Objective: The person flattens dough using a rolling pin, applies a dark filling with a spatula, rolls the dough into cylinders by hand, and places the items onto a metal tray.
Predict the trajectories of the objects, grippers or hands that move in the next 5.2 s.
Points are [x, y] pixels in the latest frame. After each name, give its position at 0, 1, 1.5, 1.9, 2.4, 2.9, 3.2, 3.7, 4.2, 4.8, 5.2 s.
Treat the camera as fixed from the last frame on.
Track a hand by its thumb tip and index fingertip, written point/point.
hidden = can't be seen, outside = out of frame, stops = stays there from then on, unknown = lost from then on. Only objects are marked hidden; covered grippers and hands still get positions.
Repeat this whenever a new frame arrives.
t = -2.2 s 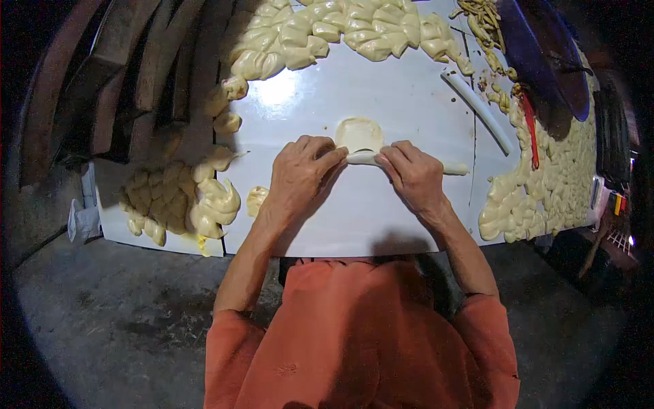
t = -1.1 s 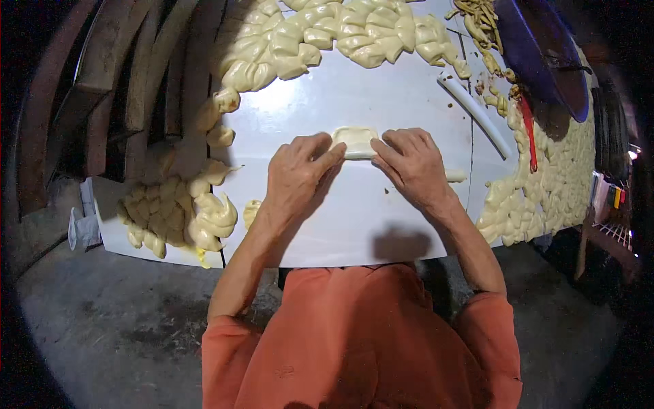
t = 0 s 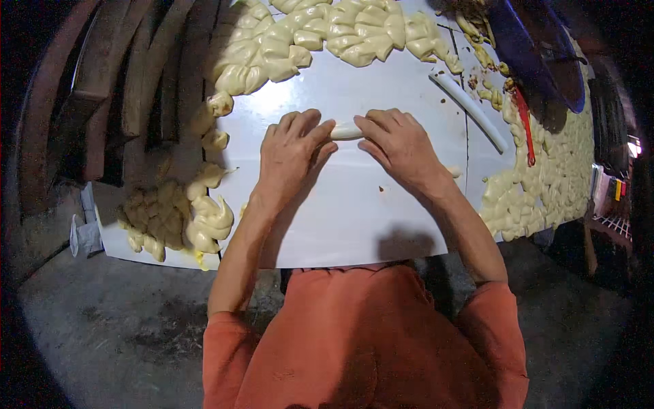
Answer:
pale filled dough roll: [346, 131] [438, 161] [401, 147] hidden hidden [30, 129] stops
pale filled dough roll: [454, 172] [442, 171] [407, 158] hidden [31, 136] [32, 127] stops
left hand: [329, 143]/[326, 125] [415, 168]/[413, 162] [361, 169]/[363, 153] unknown
right hand: [364, 136]/[361, 119] [449, 178]/[449, 159] [429, 155]/[419, 126] unknown

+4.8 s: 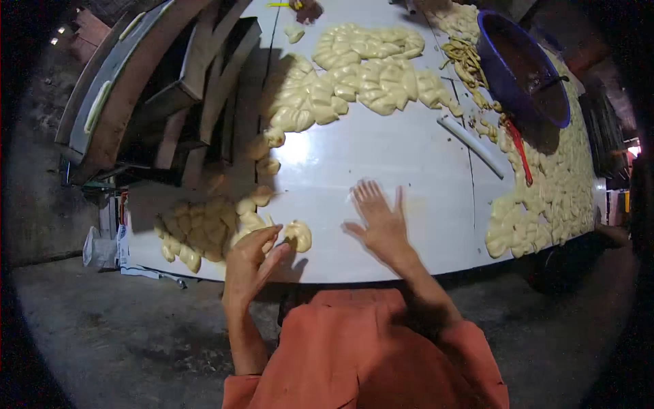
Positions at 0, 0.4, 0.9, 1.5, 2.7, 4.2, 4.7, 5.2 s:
white pipe rolling pin: [473, 145] [473, 145] [473, 145] [473, 145] [473, 145] [366, 195] [364, 171] [377, 228]
pale dough piece: [347, 108] [345, 115] [356, 128] [350, 119] [364, 197] [370, 204] [368, 191] [368, 201]
left hand: [283, 245]/[275, 228] [298, 173]/[292, 158] [319, 122]/[316, 110] [335, 125]/[338, 108] [360, 226]/[362, 201] [353, 200]/[332, 175] [355, 156]/[335, 120] [363, 233]/[348, 204]
right hand: [343, 227]/[356, 189] [334, 135]/[338, 113] [362, 128]/[364, 126] [358, 117]/[361, 123] [364, 204]/[370, 184] [381, 190]/[382, 163] [381, 184]/[377, 164] [391, 245]/[387, 215]

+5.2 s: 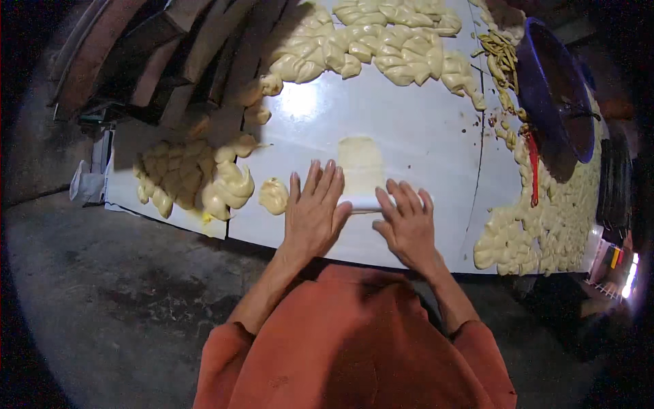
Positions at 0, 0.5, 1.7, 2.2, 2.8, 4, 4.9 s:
white pipe rolling pin: [364, 203] [362, 169] [421, 117] [421, 117] [421, 117] [421, 117] [429, 182]
pale dough piece: [271, 85] [271, 85] [271, 85] [284, 93] [300, 101] [420, 181] [428, 187]
left hand: [348, 205]/[337, 170] [348, 164]/[329, 131] [257, 96]/[252, 79] [281, 109]/[281, 99] [286, 106]/[283, 96] [416, 223]/[410, 177] [415, 183]/[400, 148]
right hand: [375, 225]/[378, 192] [382, 166]/[387, 137] [277, 89]/[273, 66] [270, 95]/[271, 88] [305, 108]/[305, 103] [417, 222]/[429, 178] [439, 176]/[444, 148]

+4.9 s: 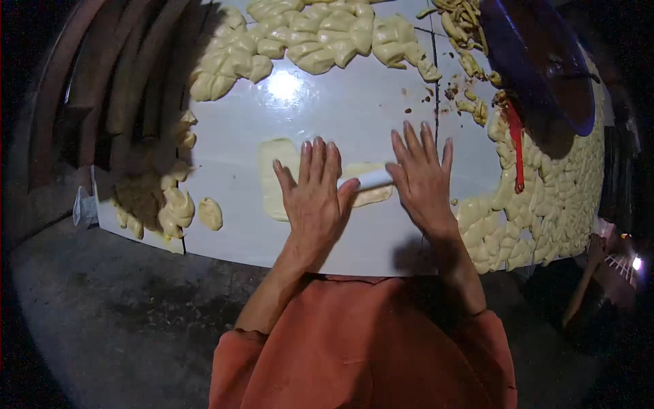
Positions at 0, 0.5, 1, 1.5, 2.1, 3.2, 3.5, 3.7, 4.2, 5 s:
white pipe rolling pin: [370, 179] [358, 133] [373, 212] [370, 154] [399, 102] [415, 122] stops
pale dough piece: [368, 185] [367, 171] [367, 171] [368, 184] [367, 178] stops
red spatula: [516, 141] [516, 141] [516, 141] [516, 141] [516, 141] [517, 133] [507, 130] [518, 137] [522, 78] [540, 83]
left hand: [355, 181]/[332, 145] [351, 100]/[330, 60] [365, 222]/[353, 182] [360, 149]/[344, 110] [258, 146]/[244, 115] [297, 249]/[282, 209] [296, 246]/[282, 212] [292, 244]/[277, 214] [288, 242]/[276, 216] [278, 242]/[263, 216]
right hand: [386, 168]/[390, 135] [381, 144]/[380, 112] [390, 224]/[390, 192] [388, 156]/[391, 124] [390, 137]/[400, 107] [496, 158]/[507, 151] [511, 151]/[514, 147] [532, 166]/[532, 161] [532, 81]/[535, 79] [547, 90]/[550, 105]

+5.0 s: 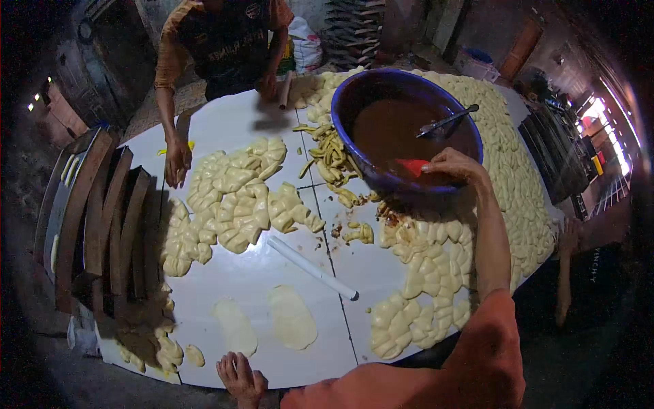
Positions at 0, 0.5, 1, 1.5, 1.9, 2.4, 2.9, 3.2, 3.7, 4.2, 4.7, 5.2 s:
red spatula: [418, 167] [369, 263] [320, 310] [330, 314] [305, 318] [267, 333] [288, 307] [400, 162] [402, 167] [404, 164] [263, 324] [257, 319]
left hand: [254, 372]/[237, 355] [259, 367]/[246, 352] [265, 367]/[251, 351] [266, 367]/[252, 351] [270, 366]/[250, 349] [284, 355]/[254, 326] [274, 358]/[248, 334] [266, 360]/[245, 339] [261, 363]/[239, 344] [264, 361]/[241, 342] [263, 359]/[249, 347] [262, 357]/[252, 347]
right hand: [422, 171]/[435, 179] [376, 264]/[389, 265] [329, 316]/[342, 307] [337, 320]/[352, 315] [314, 326]/[327, 319] [276, 340]/[290, 336] [301, 316]/[309, 316] [409, 187]/[415, 188] [414, 169]/[424, 173] [414, 169]/[420, 179] [282, 325]/[285, 316] [275, 325]/[277, 322]

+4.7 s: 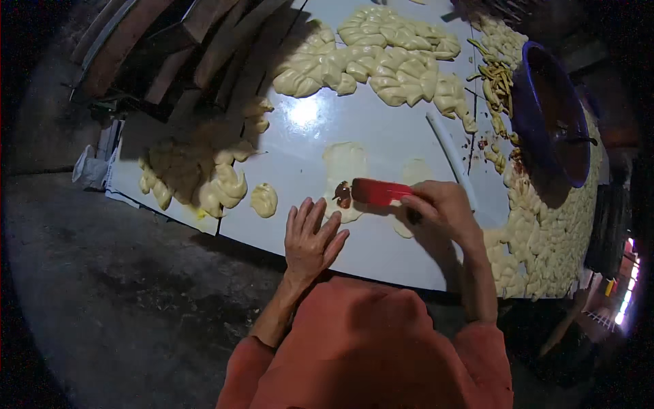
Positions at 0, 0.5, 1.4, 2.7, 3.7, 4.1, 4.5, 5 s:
red spatula: [386, 192] [380, 184] [569, 197] [515, 171] hidden hidden hidden [524, 178]
yellow banana strip: hidden hidden hidden hidden [492, 119] [502, 140] [509, 132] [476, 163]
left hand: [345, 233]/[338, 213] [345, 231]/[343, 214] [330, 230]/[329, 214] [330, 232]/[330, 216] [323, 238]/[321, 224] [321, 237]/[319, 222] [322, 234]/[322, 220] [339, 233]/[335, 211]
right hand: [411, 202]/[414, 194] [399, 199]/[404, 196] [564, 201]/[563, 204] [517, 184]/[529, 182] [507, 128]/[502, 116] [504, 142]/[506, 135] [510, 131]/[509, 128] [482, 164]/[481, 157]

